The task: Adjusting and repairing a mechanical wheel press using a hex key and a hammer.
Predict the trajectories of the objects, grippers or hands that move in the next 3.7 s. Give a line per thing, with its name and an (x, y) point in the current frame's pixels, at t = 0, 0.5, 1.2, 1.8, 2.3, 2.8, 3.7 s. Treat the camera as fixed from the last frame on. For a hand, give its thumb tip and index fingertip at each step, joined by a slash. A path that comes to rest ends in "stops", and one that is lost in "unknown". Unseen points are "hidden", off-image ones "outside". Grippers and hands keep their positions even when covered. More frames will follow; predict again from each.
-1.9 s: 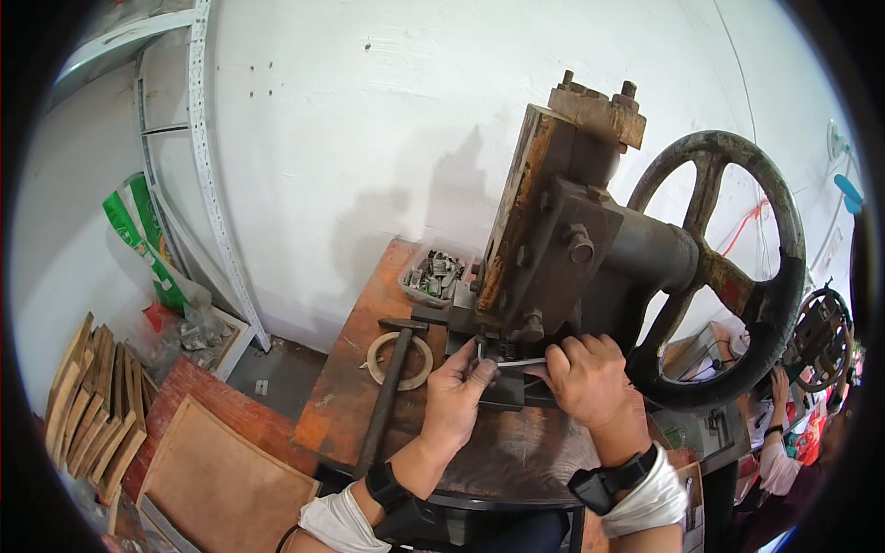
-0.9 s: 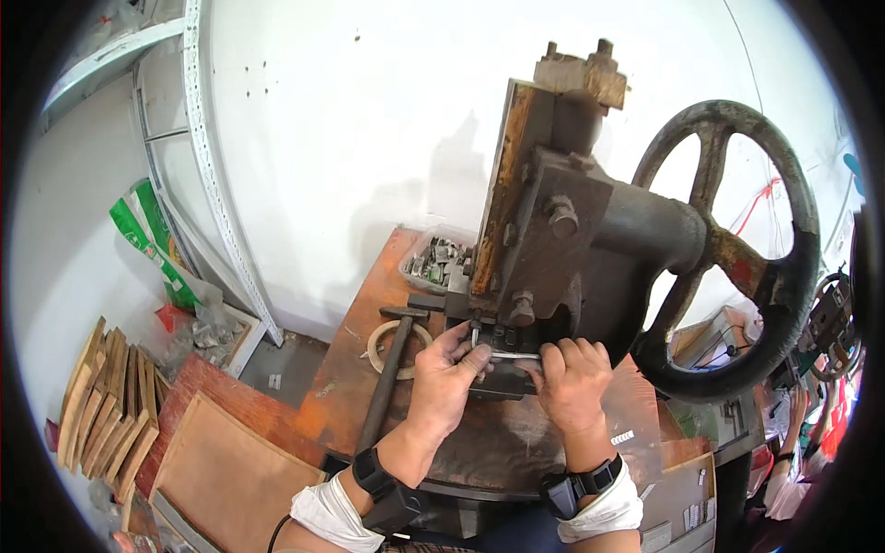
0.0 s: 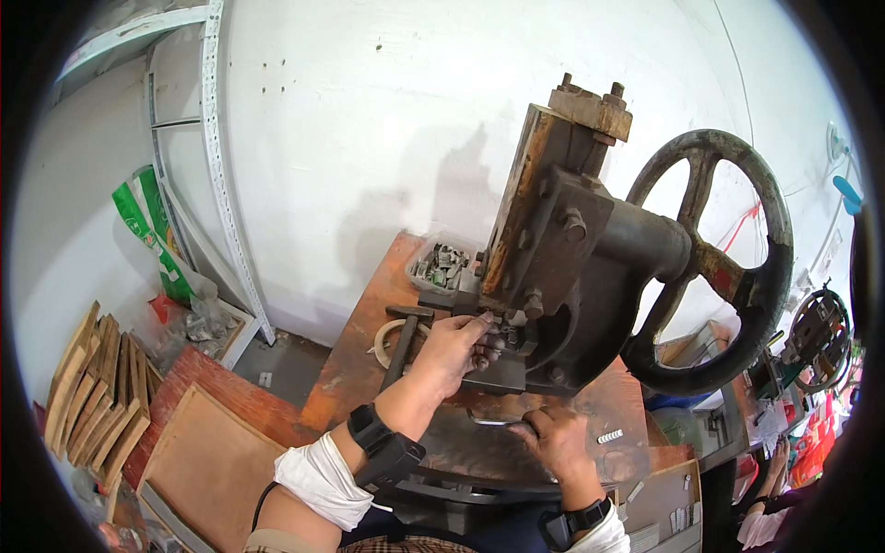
silver hex key: (495, 422) (390, 389) (457, 260) hidden hidden hidden hidden
dark-handled hammer: (398, 358) (398, 358) (398, 358) (399, 365) (331, 328) (584, 468) (620, 394)
short dark metal pipe: (530, 427) (430, 419) (529, 451) (531, 445) (530, 450) (554, 471) hidden
left hand: (485, 318)/(496, 329) (412, 385)/(422, 387) (464, 265)/(447, 261) (400, 406)/(378, 382) (354, 400)/(325, 360) (517, 518)/(532, 486) (419, 302)/(416, 296)
right hand: (514, 427)/(532, 422) (434, 435)/(437, 408) (532, 455)/(533, 447) (528, 451)/(531, 444) (527, 451)/(533, 446) (533, 504)/(565, 470) (681, 372)/(687, 358)

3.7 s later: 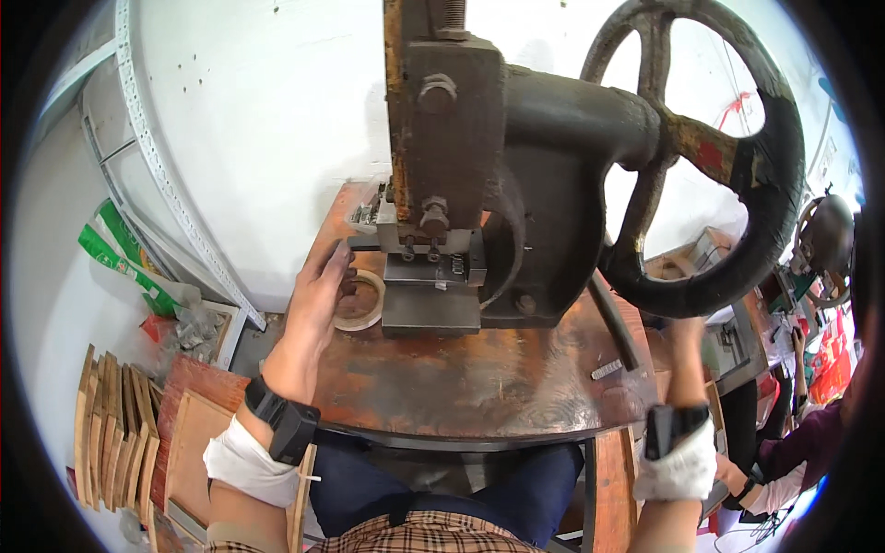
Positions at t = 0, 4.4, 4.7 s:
large spoked press handwheel: (684, 141) hidden (688, 113)
left hand: (342, 249)/(346, 245) (325, 255)/(313, 239) (359, 232)/(362, 228)

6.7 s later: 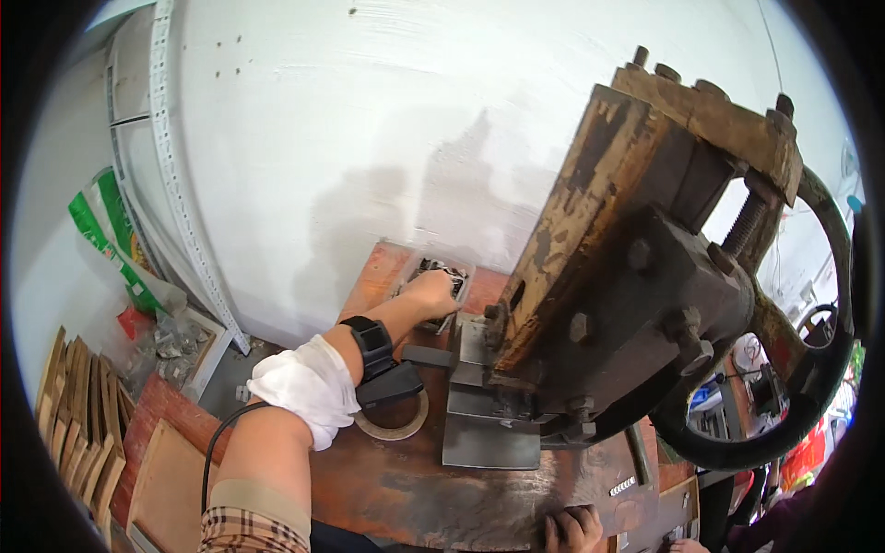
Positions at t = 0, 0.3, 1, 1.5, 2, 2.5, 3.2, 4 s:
silver hex key: hidden (400, 283) (529, 466) (553, 438) (545, 434) stops
short dark metal pipe: hidden hidden (578, 483) (608, 442) (587, 435) (584, 437) (584, 434) (590, 439)
left hand: (456, 309)/(442, 298) (416, 264)/(413, 271) (525, 456)/(524, 449) (539, 428)/(539, 418) (540, 430)/(530, 405) (543, 433)/(527, 401) (528, 430)/(516, 400) (510, 454)/(499, 417)
right hand: (556, 517)/(562, 514) (553, 516)/(557, 512) (569, 487)/(567, 464) (592, 447)/(588, 426) (571, 442)/(583, 431) (553, 440)/(578, 430) (555, 436)/(576, 433) (570, 442)/(584, 433)

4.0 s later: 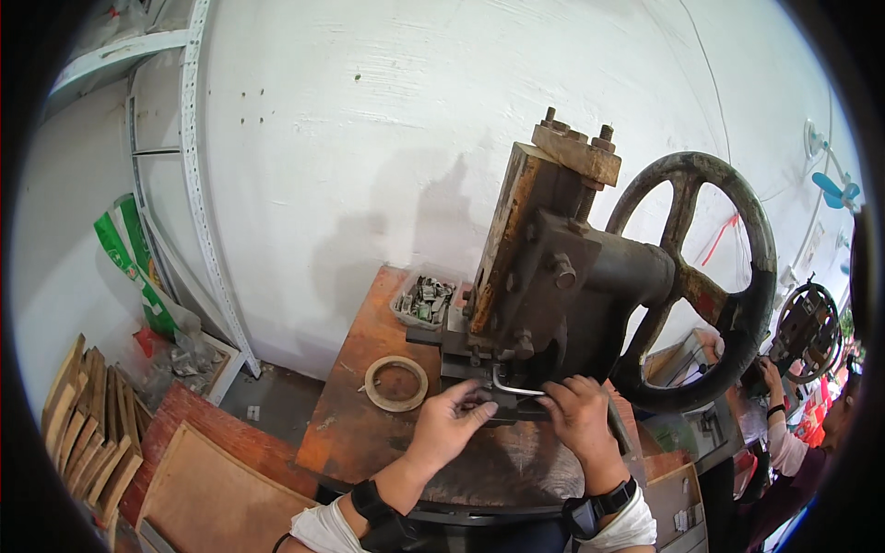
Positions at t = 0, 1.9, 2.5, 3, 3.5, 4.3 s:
silver hex key: (519, 391) (500, 390) (500, 381) (515, 396) (520, 440) (425, 284)
short dark metal pipe: (557, 395) (539, 390) (542, 385) (562, 399) (550, 460) (520, 471)
left hand: (493, 409)/(483, 384) (490, 383)/(484, 364) (484, 390)/(486, 379) (463, 358)/(472, 366) (473, 386)/(476, 393) (432, 285)/(426, 282)
right hand: (541, 399)/(551, 391) (515, 395)/(533, 391) (518, 393)/(532, 381) (542, 404)/(555, 395) (527, 463)/(530, 449) (519, 474)/(520, 467)

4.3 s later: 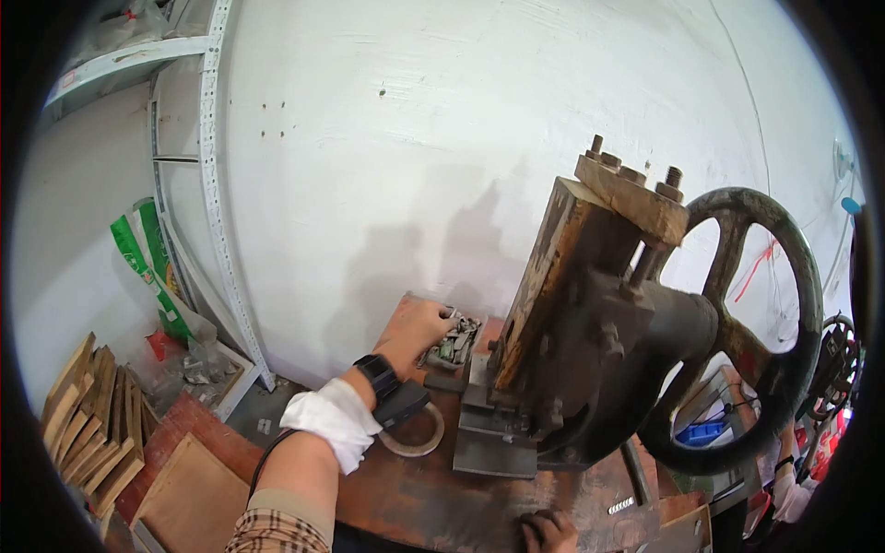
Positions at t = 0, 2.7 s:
short dark metal pipe: (534, 524) (487, 512)
left hand: (457, 320)/(451, 316) (517, 444)/(519, 419)
right hand: (532, 524)/(534, 517) (762, 208)/(774, 234)

